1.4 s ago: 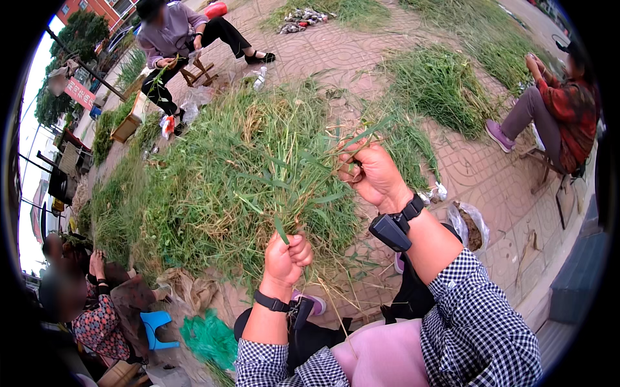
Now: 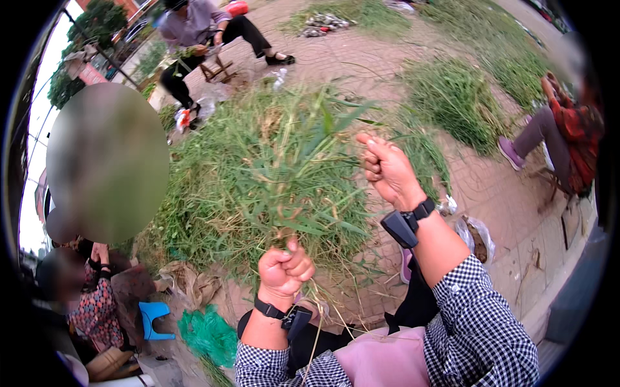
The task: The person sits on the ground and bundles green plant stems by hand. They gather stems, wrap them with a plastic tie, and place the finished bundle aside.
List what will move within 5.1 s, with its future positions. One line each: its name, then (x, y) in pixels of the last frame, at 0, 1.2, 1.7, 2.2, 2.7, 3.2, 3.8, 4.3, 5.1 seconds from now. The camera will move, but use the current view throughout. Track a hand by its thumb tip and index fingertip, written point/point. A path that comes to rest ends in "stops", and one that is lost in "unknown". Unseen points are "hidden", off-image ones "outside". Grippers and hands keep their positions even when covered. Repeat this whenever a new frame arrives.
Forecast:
bunch of green grass stems: (286, 193) (237, 201) (267, 198) (273, 198) (272, 197) (262, 197) (292, 198) (295, 198) (275, 198)
left hand: (287, 254)/(294, 247) (257, 237)/(258, 228) (277, 240)/(281, 231) (284, 237)/(288, 228) (286, 235)/(289, 225) (275, 238)/(278, 229) (305, 235)/(301, 242) (308, 237)/(310, 236) (290, 231)/(293, 225)
right hand: (372, 142)/(362, 138) (374, 136)/(363, 146) (332, 172)/(325, 175) (339, 167)/(342, 174) (352, 156)/(351, 166) (377, 141)/(372, 143) (317, 201)/(314, 194) (316, 200)/(317, 196) (382, 141)/(377, 147)

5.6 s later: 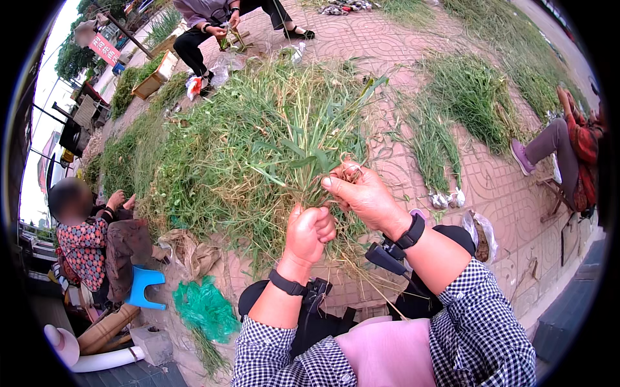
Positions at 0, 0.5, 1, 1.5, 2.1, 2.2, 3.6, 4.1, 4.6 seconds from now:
bunch of green grass stems: (305, 172) (296, 171) (294, 175) (308, 168) (286, 171) (282, 170) (295, 160) stops
left hand: (319, 207)/(315, 218) (310, 202)/(310, 210) (311, 202)/(304, 220) (327, 204)/(324, 204) (301, 200)/(296, 216) (298, 199)/(292, 217) (279, 234)/(290, 229) (282, 238)/(294, 234) (287, 236)/(298, 232)
right hand: (326, 180)/(328, 183) (333, 177)/(329, 182) (362, 159)/(360, 165) (328, 194)/(323, 183) (383, 144)/(375, 147) (391, 136)/(383, 140) (388, 119)/(379, 110) (387, 120)/(379, 111) (401, 114)/(396, 100)

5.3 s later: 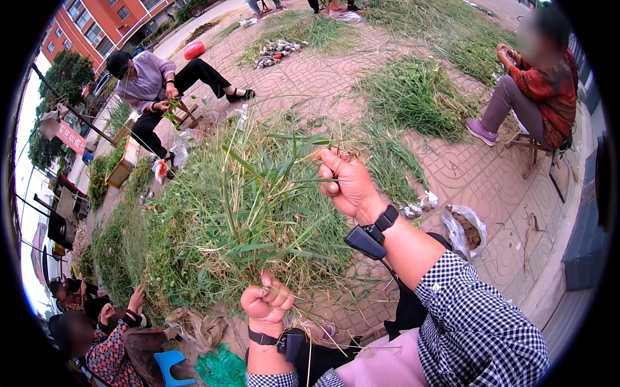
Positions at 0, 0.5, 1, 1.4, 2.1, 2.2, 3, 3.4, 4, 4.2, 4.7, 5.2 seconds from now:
bunch of green grass stems: (254, 227) (251, 222) (248, 224) (251, 225) (252, 233) (256, 236) (273, 233) (210, 238) (196, 242) (218, 244) (237, 262) (253, 252)
left hand: (261, 290)/(266, 283) (258, 286)/(262, 278) (259, 286)/(264, 278) (258, 286)/(263, 279) (261, 281)/(264, 272) (262, 282)/(266, 273) (267, 282)/(274, 277) (228, 278)/(228, 273) (212, 267)/(212, 265) (223, 256)/(223, 255) (242, 248)/(245, 261) (250, 249)/(250, 265)
right hand: (328, 151)/(323, 158) (324, 154)/(321, 162) (319, 159)/(314, 162) (319, 160)/(322, 166) (348, 143)/(348, 151) (350, 144)/(354, 148) (365, 138)/(367, 145) (389, 127)/(388, 134) (374, 285)/(362, 282) (334, 281)/(323, 272) (305, 276)/(288, 238) (293, 289)/(274, 284)

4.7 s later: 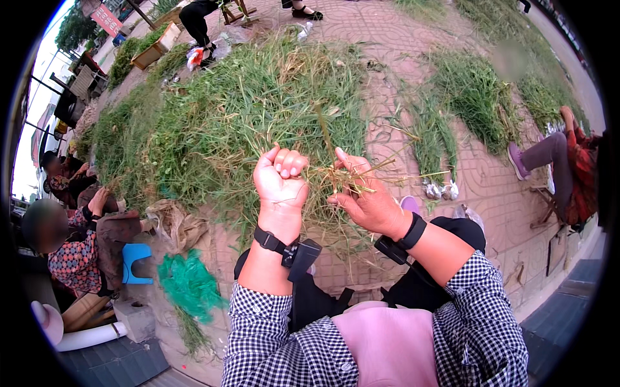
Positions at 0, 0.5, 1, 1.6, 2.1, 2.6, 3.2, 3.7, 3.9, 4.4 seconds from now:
bunch of green grass stems: (262, 160) (286, 155) (310, 144) (315, 144) (316, 144) (312, 149) (299, 140) (307, 130) (306, 133) (304, 127)
left hand: (273, 146)/(272, 162) (277, 153)/(270, 170) (292, 151)/(286, 166) (300, 158)/(293, 169) (313, 161)/(310, 166) (312, 158)/(313, 155) (326, 159)/(329, 146) (322, 155)/(319, 143) (321, 152)/(317, 145) (320, 144)/(323, 147)
right hand: (334, 201)/(338, 151) (320, 211)/(307, 195) (331, 208)/(321, 197) (328, 228)/(330, 222) (336, 238)/(339, 229) (339, 226)/(330, 219) (349, 156)/(341, 165) (338, 169)/(331, 174) (337, 174)/(327, 176) (326, 194)/(325, 192)

